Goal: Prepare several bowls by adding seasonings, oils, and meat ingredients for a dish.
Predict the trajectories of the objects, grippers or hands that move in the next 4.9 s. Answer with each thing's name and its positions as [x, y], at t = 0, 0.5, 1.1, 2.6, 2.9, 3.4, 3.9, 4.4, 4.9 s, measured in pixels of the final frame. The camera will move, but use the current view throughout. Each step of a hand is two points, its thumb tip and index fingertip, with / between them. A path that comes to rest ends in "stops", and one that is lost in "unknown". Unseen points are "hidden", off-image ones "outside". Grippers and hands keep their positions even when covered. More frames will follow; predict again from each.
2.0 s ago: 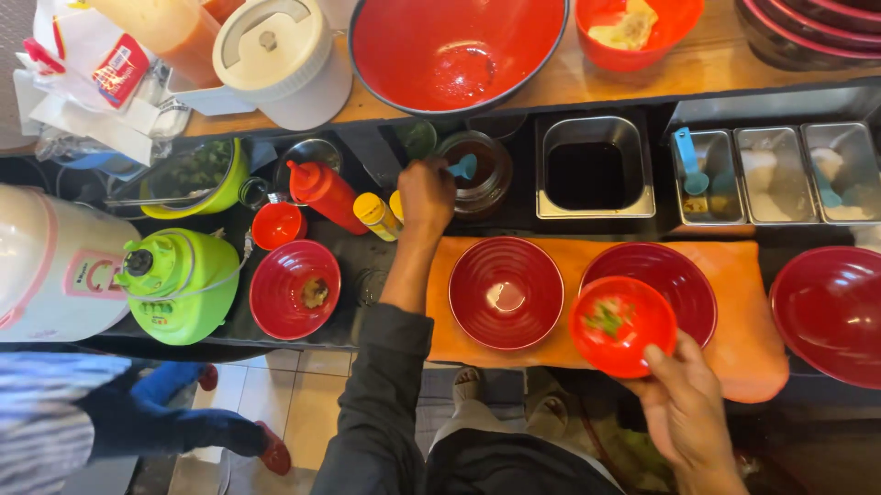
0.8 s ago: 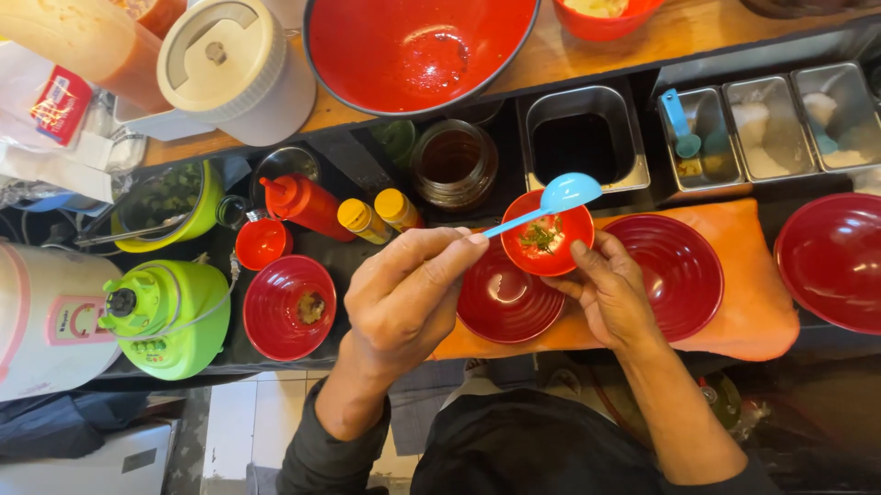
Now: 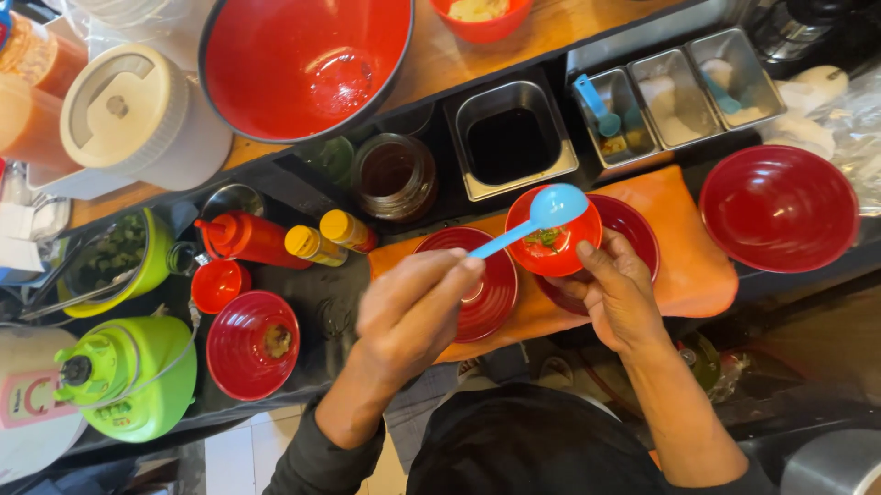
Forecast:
small orange-red bowl with garnish: [553, 231] [641, 266] [420, 373] [338, 306] stops
large light blue measuring spoon: [537, 219] [592, 132] hidden [619, 128] [619, 128] [558, 130] [383, 152] [393, 161] [380, 188]
dark red ribbed bowl: [475, 285] [475, 285] [475, 285] [475, 285] [475, 285] [475, 285] [447, 273] [456, 273] [449, 240]
left hand: [468, 274]/[474, 255] [585, 133]/[585, 109] [332, 384]/[344, 377] [416, 290]/[411, 270] [590, 129]/[587, 113] [518, 152]/[522, 146] [382, 167]/[377, 152] [365, 179]/[371, 175] [347, 216]/[343, 208]
right hand: [589, 243]/[578, 224] [679, 285]/[668, 259] [464, 361]/[457, 340] [539, 452]/[517, 442] [567, 440]/[555, 413] [581, 402]/[571, 378] [498, 296]/[504, 267] [521, 294]/[519, 251] [513, 257]/[513, 217]

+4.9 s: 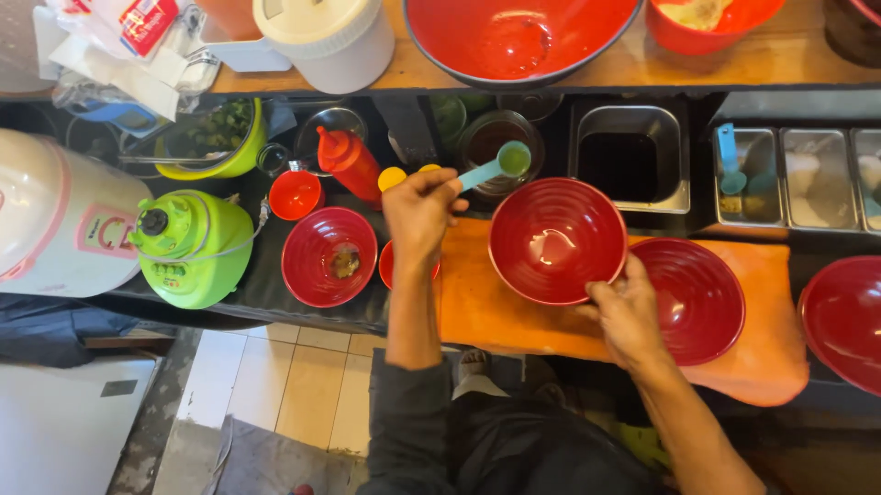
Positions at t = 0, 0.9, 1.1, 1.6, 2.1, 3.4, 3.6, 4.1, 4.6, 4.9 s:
large light blue measuring spoon: [497, 166] [505, 275] [496, 164] [512, 149] [498, 136] [518, 168] [494, 146] [496, 151] [588, 243] [539, 263]
dark red ribbed bowl: [557, 241] [530, 273] stops
dark red ribbed bowl: [681, 301] [681, 296] [683, 303] [691, 298] [643, 240] [616, 240] [605, 238] [603, 238] [646, 269] [695, 307]
left hand: [456, 181]/[453, 171] [473, 278]/[478, 270] [467, 182]/[465, 172] [494, 133]/[489, 142] [456, 163]/[459, 156] [477, 188]/[481, 180] [477, 147]/[482, 136] [462, 162]/[462, 156] [537, 244]/[543, 235] [501, 279]/[507, 269]
right hand: [593, 281]/[606, 243] [699, 349]/[693, 336] [706, 346]/[713, 322] [723, 346]/[730, 315] [678, 288]/[686, 250] [647, 285]/[654, 252] [640, 280]/[646, 249] [634, 281]/[644, 248] [671, 320]/[683, 283] [708, 359]/[721, 327]

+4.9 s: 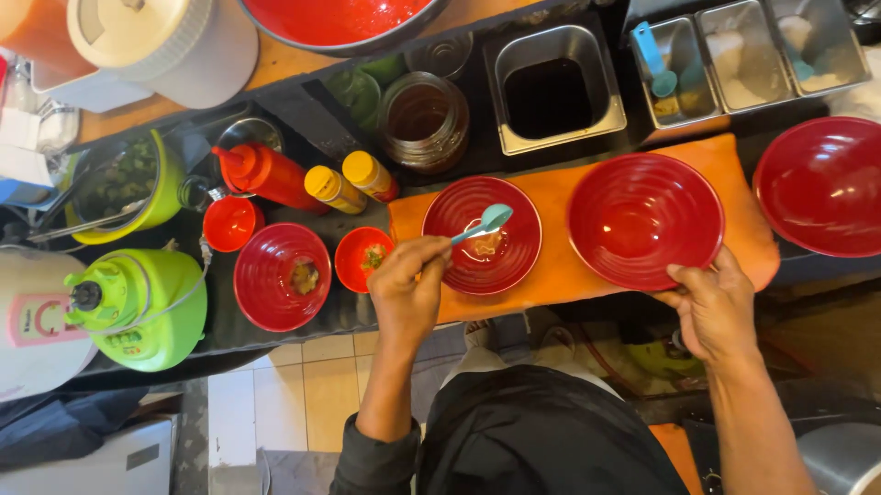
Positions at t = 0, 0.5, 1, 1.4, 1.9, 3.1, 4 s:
large light blue measuring spoon: [483, 224] [439, 203] [467, 275] [650, 91] [674, 104] stops
medium blue measuring spoon: [654, 59] [654, 59] [654, 59] [654, 59] [654, 59] [577, 137] [560, 116]
dark red ribbed bowl: [646, 221] [633, 224] [622, 225] [629, 216] [631, 224] [624, 220] [623, 221]
left hand: [442, 253]/[445, 242] [383, 261]/[380, 250] [436, 307]/[447, 292] [606, 106]/[609, 94] [648, 42]/[639, 35] [539, 128]/[549, 122] [535, 100]/[546, 95]
right hand: [673, 268]/[679, 233] [656, 267]/[665, 239] [654, 264]/[660, 234] [671, 258]/[667, 235] [664, 263]/[669, 235] [655, 258]/[659, 229] [655, 261]/[658, 234]

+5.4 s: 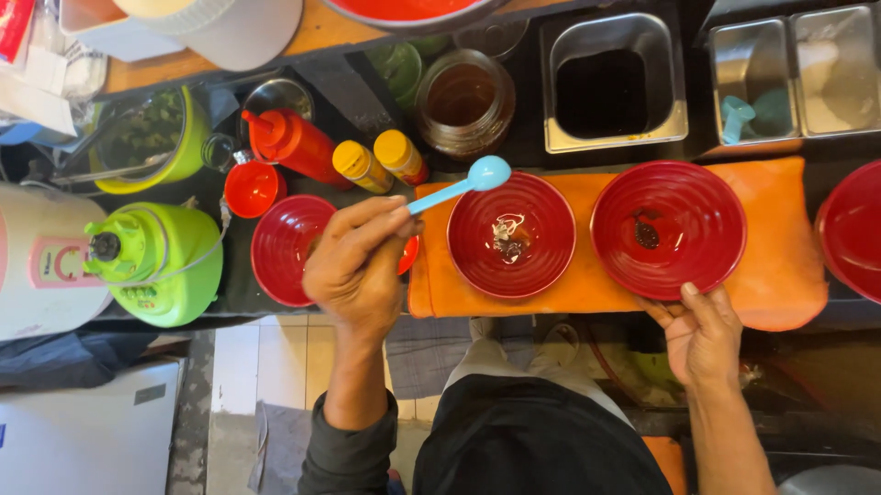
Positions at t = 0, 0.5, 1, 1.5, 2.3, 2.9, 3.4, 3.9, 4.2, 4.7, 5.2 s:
medium blue measuring spoon: [463, 186] [583, 100] [500, 182] [515, 211] [474, 240] [626, 142] [732, 49] stops
dark red ribbed bowl: [668, 230] [664, 232] [663, 231] [663, 231] [660, 231] [658, 233] [634, 221] [668, 223] [660, 237] [672, 243] [716, 264]
left hand: [417, 221]/[413, 208] [567, 95]/[576, 81] [466, 188]/[471, 179] [481, 222]/[486, 210] [447, 265]/[447, 253] [598, 156]/[605, 139] [751, 259]/[771, 230] [412, 249]/[402, 228] [548, 252]/[547, 230] outside outside
right hand: [688, 284]/[687, 263] [687, 287]/[685, 261] [684, 285]/[680, 266] [685, 287]/[685, 264] [681, 287]/[677, 265] [683, 287]/[678, 267] [677, 290]/[670, 270] [685, 278]/[683, 258] [685, 287]/[681, 270] [685, 296]/[702, 261] [738, 323]/[761, 284]

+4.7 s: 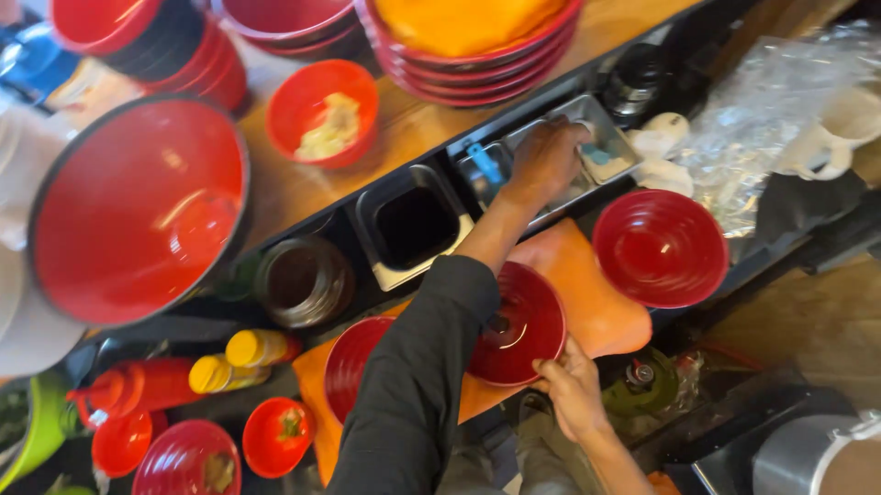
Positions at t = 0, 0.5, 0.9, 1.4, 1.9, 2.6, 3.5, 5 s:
tiny blue measuring spoon: [593, 153] [604, 149] [542, 148] [548, 170] [522, 265] [549, 180] [353, 368] [519, 177]
dark red ribbed bowl: [512, 323] [556, 322] [553, 310] [547, 296] [536, 292] [538, 297] [505, 316] [509, 312]
left hand: [571, 148]/[581, 140] [599, 118]/[596, 123] [527, 148]/[546, 135] [528, 160]/[526, 165] [498, 269]/[507, 261] [534, 163]/[530, 169] [331, 383]/[330, 373] [481, 310]/[484, 300]
right hand: [540, 364]/[541, 327] [588, 368]/[592, 325] [587, 351]/[587, 314] [577, 338]/[580, 305] [564, 335]/[567, 303] [563, 339]/[569, 308] [541, 352]/[542, 324] [622, 393]/[621, 360]

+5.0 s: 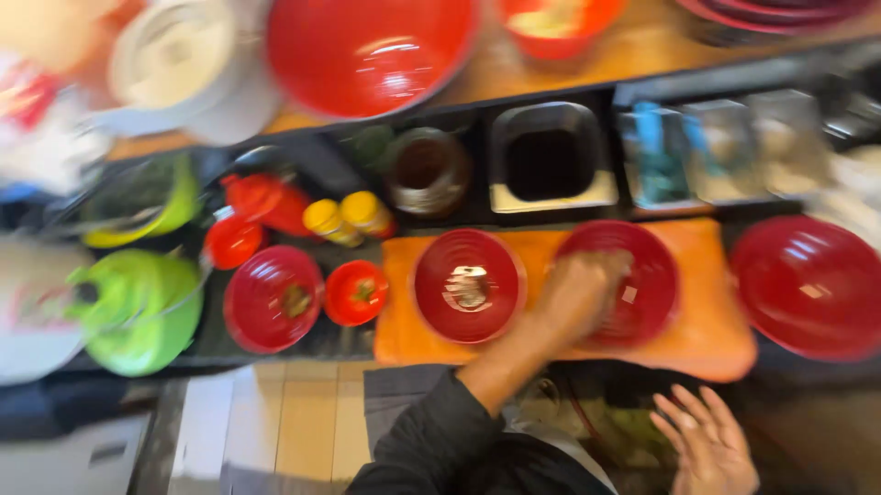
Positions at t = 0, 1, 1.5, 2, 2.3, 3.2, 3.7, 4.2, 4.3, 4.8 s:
yellow seasoning shaker: [333, 223] [284, 244] [421, 247] [464, 263] [461, 268] [613, 247] [622, 272] [614, 270] [585, 264] [341, 219]
left hand: [610, 270]/[618, 262] [267, 241]/[248, 225] [398, 261]/[396, 224] [443, 275]/[459, 237] [440, 277]/[455, 239] [599, 250]/[636, 220] [600, 267]/[640, 240] [582, 288]/[609, 240] [569, 294]/[572, 237] [353, 227]/[312, 208]
right hand: [688, 418]/[702, 390] [655, 413]/[671, 385] [644, 397]/[657, 367] [669, 422]/[682, 395] [672, 427]/[685, 399] [695, 457]/[707, 432] [692, 446]/[700, 422] [675, 426]/[681, 400] [671, 423]/[676, 401] [621, 398]/[626, 373]

